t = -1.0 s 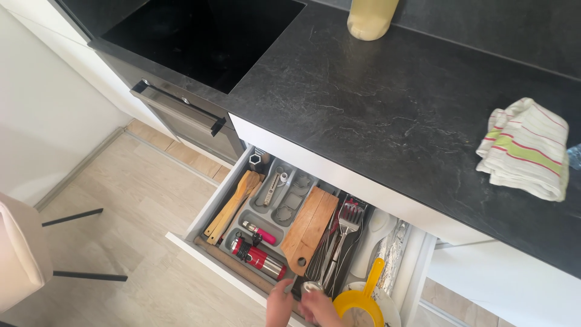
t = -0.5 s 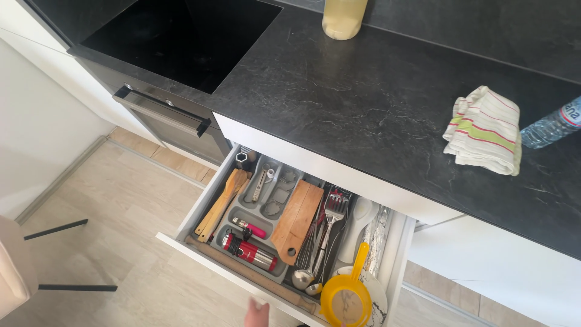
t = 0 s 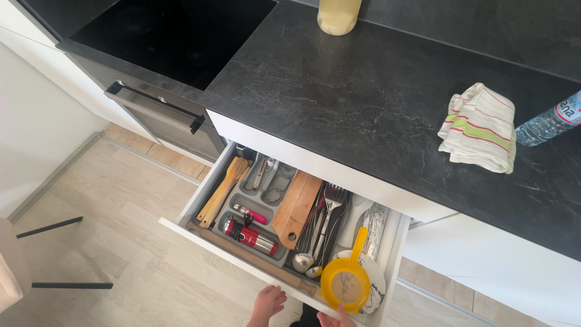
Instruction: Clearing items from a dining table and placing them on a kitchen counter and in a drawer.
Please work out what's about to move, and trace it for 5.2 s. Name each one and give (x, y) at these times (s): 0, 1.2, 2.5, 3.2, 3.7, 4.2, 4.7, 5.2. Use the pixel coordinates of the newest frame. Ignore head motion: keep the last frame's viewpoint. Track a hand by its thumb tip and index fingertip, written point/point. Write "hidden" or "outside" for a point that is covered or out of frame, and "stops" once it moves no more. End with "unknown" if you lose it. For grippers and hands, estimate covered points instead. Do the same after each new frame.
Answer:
white kitchen utensil drawer: (289, 227) (307, 195) (242, 209) stops
left hand: (279, 287)/(283, 292) (310, 237)/(311, 235) outside outside outside outside unknown
right hand: (340, 301)/(321, 315) (368, 218)/(361, 217) (240, 316)/(230, 317) outside outside outside outside unknown

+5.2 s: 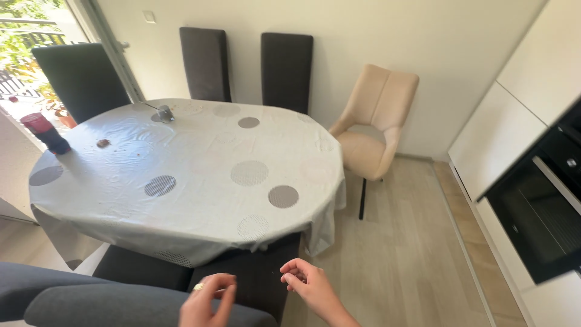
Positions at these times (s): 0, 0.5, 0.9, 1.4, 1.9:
left hand: (230, 288)/(234, 286) (150, 242)/(150, 237) (119, 201)/(122, 199) (11, 209)/(20, 205) outside
right hand: (288, 277)/(282, 275) (222, 226)/(218, 223) (157, 202)/(157, 202) (66, 206)/(70, 204) (17, 195)/(23, 194)

